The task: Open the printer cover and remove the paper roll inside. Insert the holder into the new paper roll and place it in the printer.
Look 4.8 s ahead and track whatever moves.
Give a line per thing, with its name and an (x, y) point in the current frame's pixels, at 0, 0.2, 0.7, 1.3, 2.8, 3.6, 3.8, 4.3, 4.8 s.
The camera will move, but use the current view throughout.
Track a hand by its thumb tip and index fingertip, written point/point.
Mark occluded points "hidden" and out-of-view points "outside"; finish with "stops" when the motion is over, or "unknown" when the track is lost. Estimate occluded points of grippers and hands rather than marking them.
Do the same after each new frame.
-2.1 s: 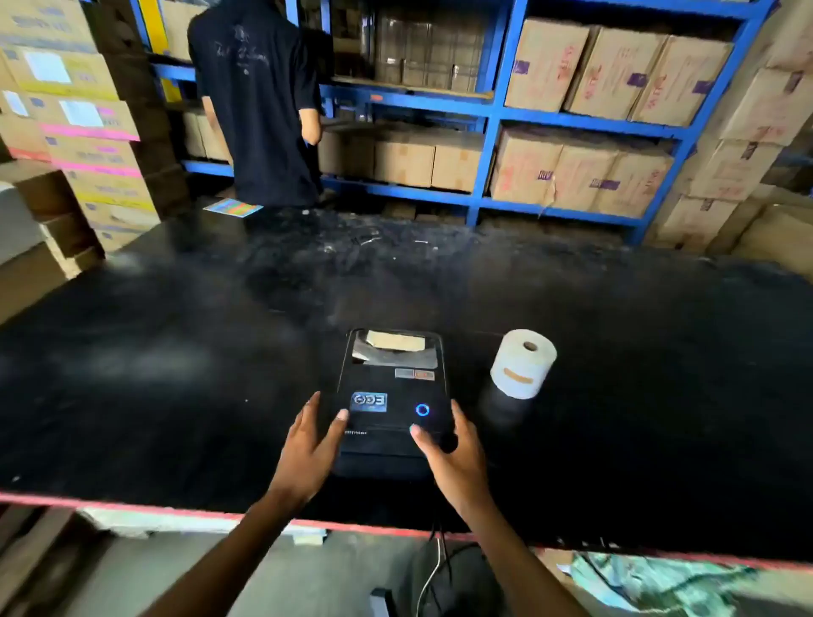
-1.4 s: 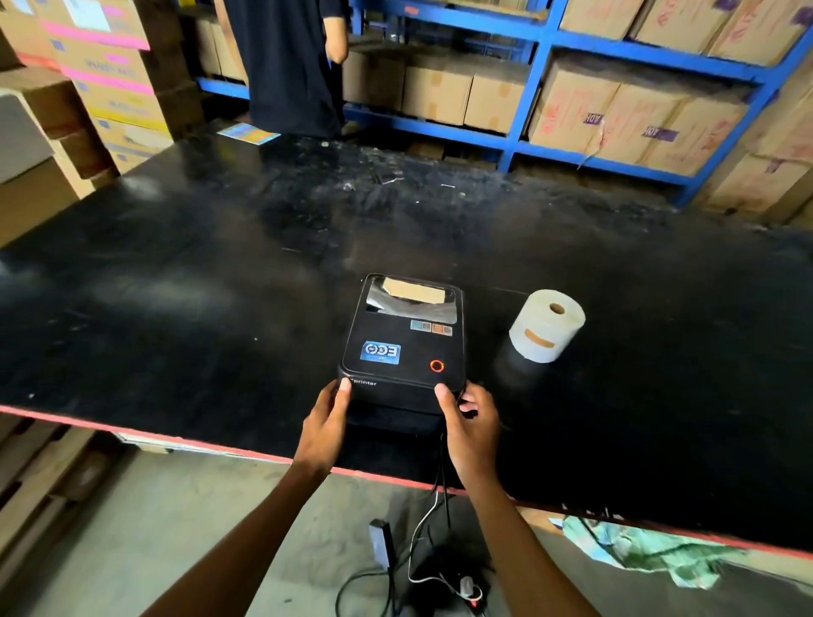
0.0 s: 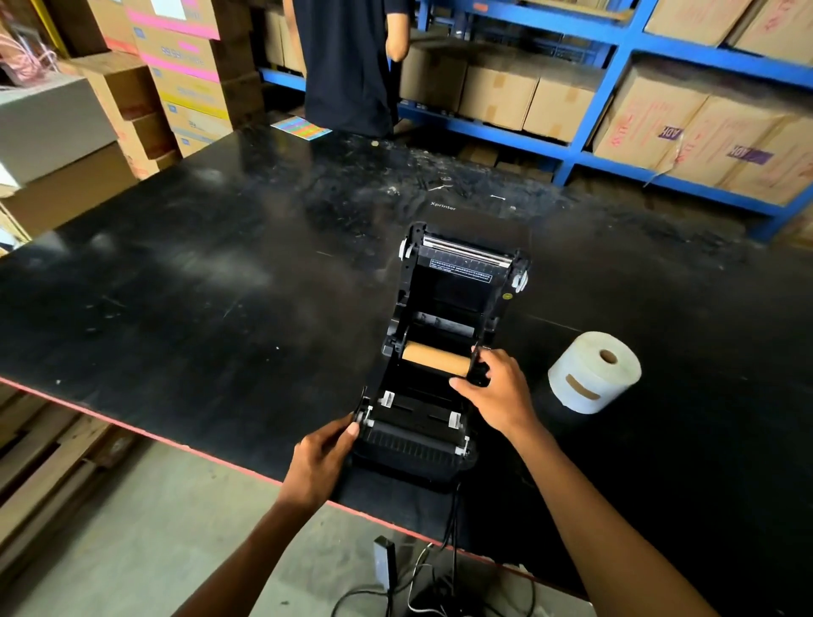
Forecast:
white paper roll: (593, 373) (593, 373) (593, 373) (593, 373) (593, 373) (594, 370) (592, 369) (610, 381) (649, 368)
empty brown cardboard core: (436, 359) (437, 358) (468, 375) (684, 446) (578, 471) (569, 475) stops
black roll holder spindle: (474, 366) (475, 365) (514, 393) (686, 448) (584, 502) stops
black holder end disc: (400, 350) (400, 349) (428, 346) (573, 392) (548, 426) stops
strip of tan tape: (582, 387) (582, 387) (582, 387) (582, 387) (582, 387) (606, 386) (613, 386) (633, 386) (698, 395)
left hand: (355, 426)/(362, 421) (355, 427)/(364, 420) (430, 355)/(433, 326) (572, 411)/(571, 386) (554, 473)/(557, 454) (553, 349)/(551, 377) (557, 351)/(559, 378) (608, 359)/(607, 378) (670, 356)/(636, 367)
right hand: (455, 379)/(472, 351) (460, 377)/(470, 355) (493, 404)/(497, 382) (716, 468)/(723, 457) (609, 507)/(610, 502) (581, 374)/(605, 354) (578, 375)/(602, 356) (647, 386)/(638, 389) (687, 391)/(690, 357)

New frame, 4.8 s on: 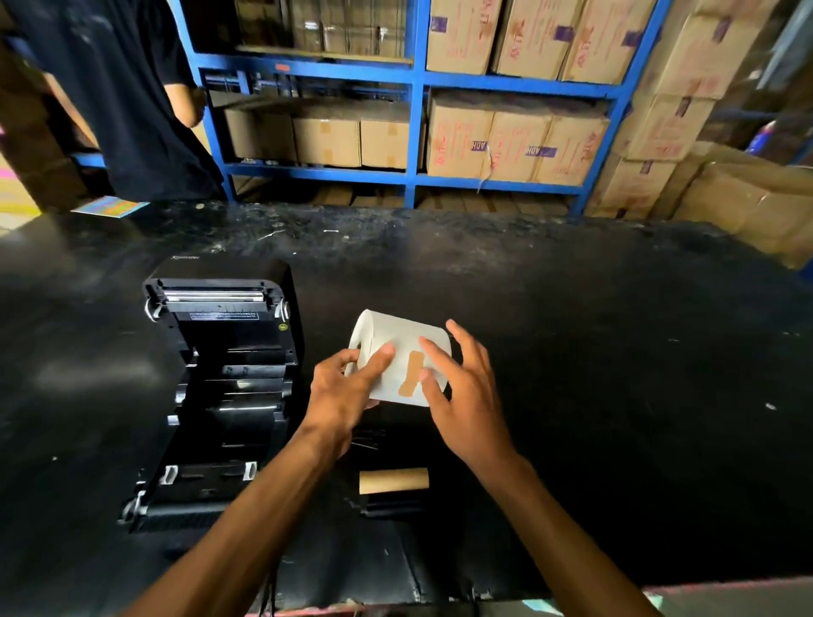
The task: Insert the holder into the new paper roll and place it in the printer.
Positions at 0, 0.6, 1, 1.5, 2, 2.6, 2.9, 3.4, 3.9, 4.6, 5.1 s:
white paper roll: (400, 359) (413, 388) (425, 413) (418, 428) (374, 433) (370, 420) (378, 418) (392, 419) (409, 432) (437, 409) (459, 384)
black roll holder spindle: (404, 504) (404, 504) (404, 504) (404, 504) (407, 506) (485, 434) (480, 415) (471, 407) hidden hidden (420, 374)
strip of tan tape: (412, 373) (428, 412) (498, 574) (485, 580) stops
left hand: (393, 344)/(387, 361) (401, 366)/(397, 391) (408, 391)/(406, 418) (393, 408)/(399, 427) (347, 416)/(357, 431) (333, 417)/(350, 415) (343, 414)/(357, 413) (360, 414)/(372, 413) (384, 418)/(387, 412) (410, 396)/(402, 387) (372, 447)/(372, 422)
right hand: (424, 371)/(423, 338) (441, 410)/(439, 415) (491, 548)/(495, 550) (479, 565)/(483, 538) (440, 501)/(453, 514) (519, 440)/(521, 442) (514, 424)/(520, 422) (493, 409)/(502, 389) (456, 400)/(450, 398) (453, 392)/(455, 382) (492, 366)/(483, 361)

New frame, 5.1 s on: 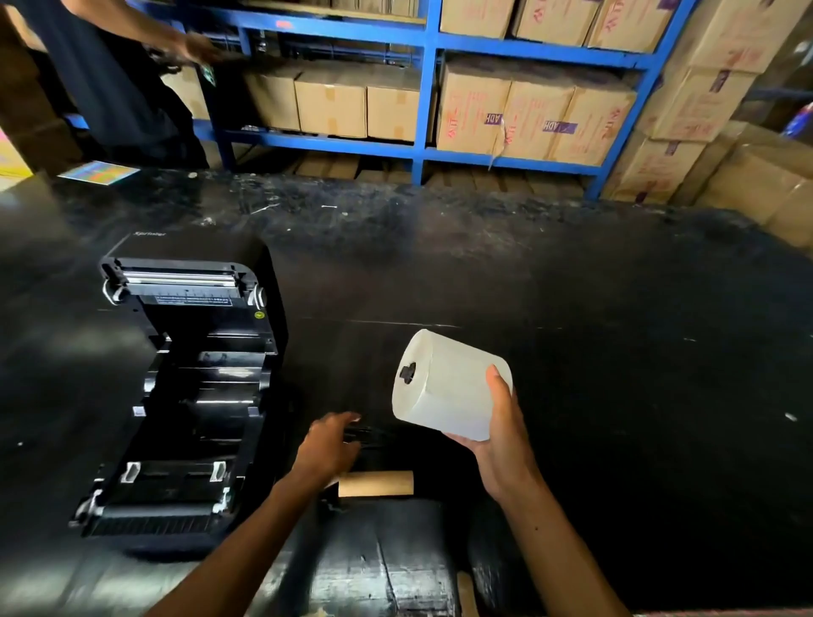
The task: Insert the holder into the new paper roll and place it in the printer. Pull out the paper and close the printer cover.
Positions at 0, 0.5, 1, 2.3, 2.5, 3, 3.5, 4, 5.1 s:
white paper roll: (451, 385) (443, 396) (419, 390) (161, 380) (147, 381) (188, 387) (190, 400) stops
black roll holder spindle: (408, 373) (400, 384) (369, 381) hidden hidden hidden hidden hidden hidden
black holder end disc: (363, 433) (362, 436) (359, 367) hidden hidden hidden hidden hidden hidden
left hand: (355, 445)/(357, 417) (363, 445)/(351, 424) (358, 378)/(370, 371) (114, 393)/(130, 371) (117, 400)/(122, 376) (155, 403)/(159, 377) (160, 416)/(159, 393) (152, 422)/(145, 424) (145, 443)/(147, 441)
right hand: (487, 369)/(478, 360) (474, 378)/(469, 381) (452, 372)/(439, 371) (183, 364)/(216, 333) (164, 364)/(205, 332) (195, 378)/(240, 349) (198, 395)/(245, 366) (200, 408)/(231, 417) (219, 444)/(223, 443)

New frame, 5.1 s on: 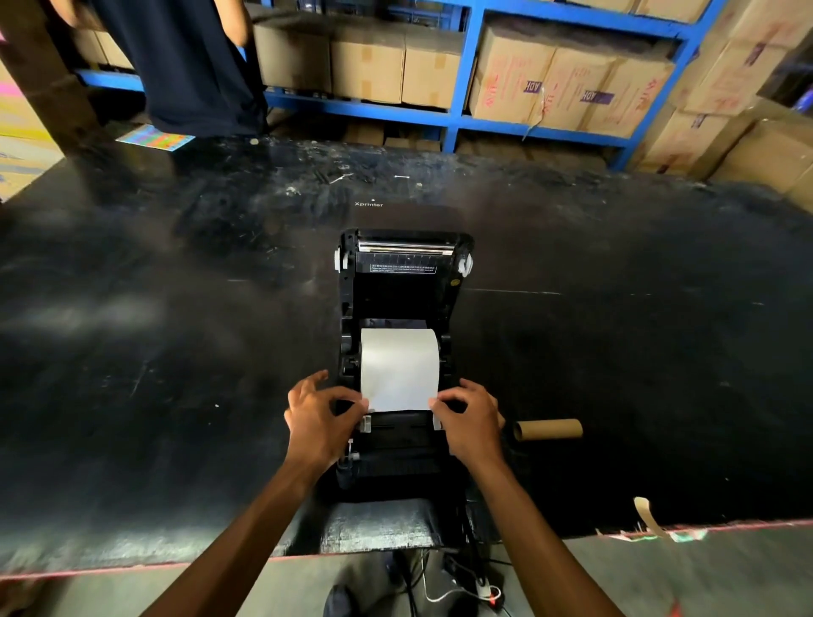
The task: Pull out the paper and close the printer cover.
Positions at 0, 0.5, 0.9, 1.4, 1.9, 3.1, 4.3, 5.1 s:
white paper roll: (400, 366) (400, 366) (401, 367) (399, 366) (400, 367) (401, 368) (401, 371) (407, 382)
left hand: (369, 399)/(365, 398) (369, 405)/(368, 408) (368, 407)/(370, 410) (368, 403)/(370, 411) (368, 404)/(369, 412) (368, 402)/(368, 410) (374, 497)/(383, 488) (366, 531)/(371, 526)
right hand: (432, 399)/(432, 398) (429, 403)/(429, 406) (433, 408)/(428, 411) (430, 402)/(429, 407) (427, 404)/(428, 412) (434, 406)/(435, 412) (434, 480)/(426, 473) (437, 522)/(427, 518)

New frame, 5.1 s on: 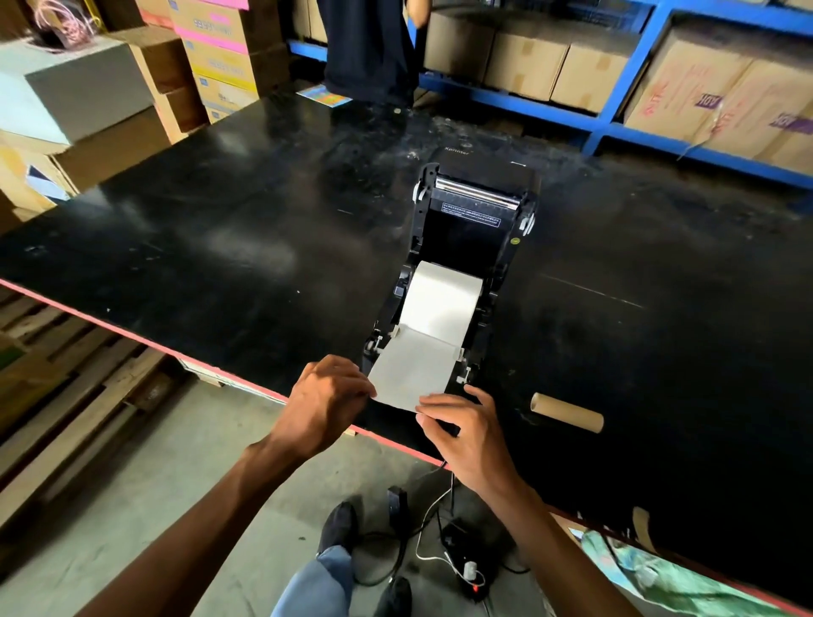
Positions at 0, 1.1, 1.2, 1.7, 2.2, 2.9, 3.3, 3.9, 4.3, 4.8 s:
black label printer's hinged cover: (475, 207) (475, 207) (473, 203) (453, 252) (441, 299) stops
left hand: (365, 395)/(371, 394) (350, 327)/(362, 358) (350, 327)/(361, 357) (353, 331)/(365, 361) (367, 304)/(370, 337) (369, 323)/(379, 357) (367, 323)/(376, 355) (365, 322)/(372, 354) stops
right hand: (422, 414)/(416, 410) (506, 163)/(507, 152) (498, 171)/(505, 166) (478, 277)/(493, 240) (447, 366)/(471, 330) (469, 362)/(452, 375) (468, 360)/(455, 372) (468, 364)/(461, 369) (469, 363)/(461, 374) (469, 363)/(460, 365)

